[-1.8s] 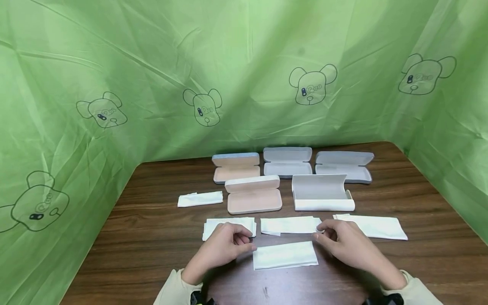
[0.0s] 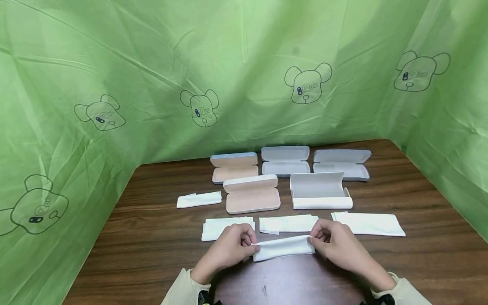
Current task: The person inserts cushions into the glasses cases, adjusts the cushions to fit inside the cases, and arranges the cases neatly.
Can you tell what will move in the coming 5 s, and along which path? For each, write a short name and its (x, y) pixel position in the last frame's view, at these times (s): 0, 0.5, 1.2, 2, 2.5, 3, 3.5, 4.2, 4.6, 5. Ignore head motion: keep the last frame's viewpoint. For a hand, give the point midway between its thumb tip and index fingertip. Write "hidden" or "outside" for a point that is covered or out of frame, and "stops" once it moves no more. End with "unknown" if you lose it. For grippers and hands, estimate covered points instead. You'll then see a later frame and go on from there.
folded white cloth cushion: (284, 247) (279, 240) (262, 219) (252, 199) stops
left hand: (256, 249) (253, 242) (236, 220) (226, 199) (227, 198) (227, 199) (228, 200) (220, 189) (224, 187) (225, 188)
right hand: (312, 241) (304, 229) (288, 210) (275, 192) (273, 192) (272, 193) (270, 193) (279, 176) (272, 176) (271, 179)

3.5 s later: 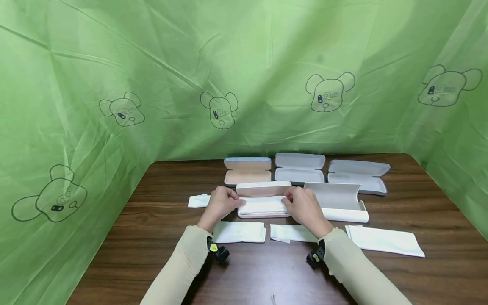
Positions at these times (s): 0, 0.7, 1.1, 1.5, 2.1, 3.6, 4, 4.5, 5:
left hand: (240, 203) (233, 192) (237, 190) (238, 191) (239, 197) unknown
right hand: (283, 200) (294, 183) (286, 182) (286, 186) (284, 192) (287, 201) (287, 200) (300, 199) (323, 227)

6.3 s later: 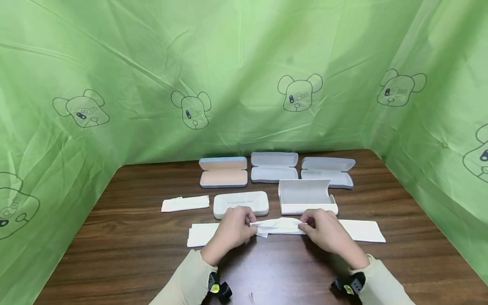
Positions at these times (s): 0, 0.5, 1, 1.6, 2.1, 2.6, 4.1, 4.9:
folded white cloth cushion: (278, 226) (290, 216) (305, 203) (310, 195) (308, 196) (306, 201) (309, 203) hidden
left hand: (252, 227) (265, 215) (280, 202) (285, 194) (286, 195) (285, 199) (283, 186) (284, 206)
right hand: (301, 227) (315, 216) (330, 201) (334, 193) (331, 194) (327, 199) (331, 184) (336, 201)

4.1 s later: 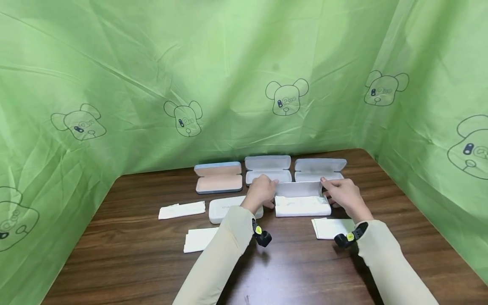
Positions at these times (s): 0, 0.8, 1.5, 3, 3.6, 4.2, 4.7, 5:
folded white cloth cushion: (335, 228) (335, 228) (335, 228) (347, 228) (350, 223) (339, 198) (330, 185) (325, 180)
left hand: (275, 188) (276, 207) (283, 208) (319, 230) (323, 221) (313, 195) (304, 183) (303, 179)
right hand: (323, 184) (327, 200) (337, 203) (366, 228) (372, 220) (361, 196) (352, 185) (348, 179)

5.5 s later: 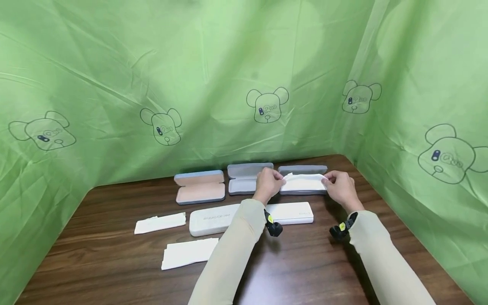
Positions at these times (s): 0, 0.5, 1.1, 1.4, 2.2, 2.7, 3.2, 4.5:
left hand: (284, 181) (285, 180) (281, 182) (277, 176) (282, 174) (283, 183) (278, 186) (200, 226)
right hand: (324, 180) (322, 180) (322, 180) (330, 170) (324, 170) (324, 181) (329, 177) (250, 223)

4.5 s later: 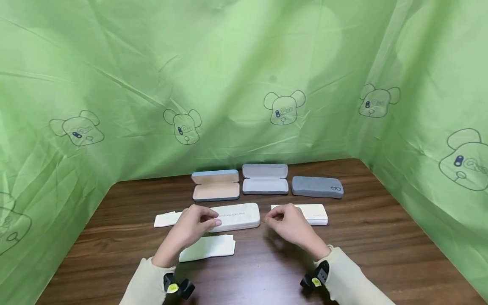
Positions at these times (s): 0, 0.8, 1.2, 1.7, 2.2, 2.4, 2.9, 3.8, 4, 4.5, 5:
folded white cloth cushion: (209, 247) (209, 247) (206, 246) (207, 246) (212, 238) (215, 229) (237, 208) (261, 184) (263, 182) (267, 180) (267, 183)
left hand: (217, 221) (187, 241) (185, 249) (184, 251) (186, 241) (191, 230) (211, 206) (241, 182) (245, 179) (246, 177) (251, 179)
right hand: (265, 221) (230, 241) (230, 247) (230, 248) (230, 239) (235, 232) (255, 211) (279, 186) stops

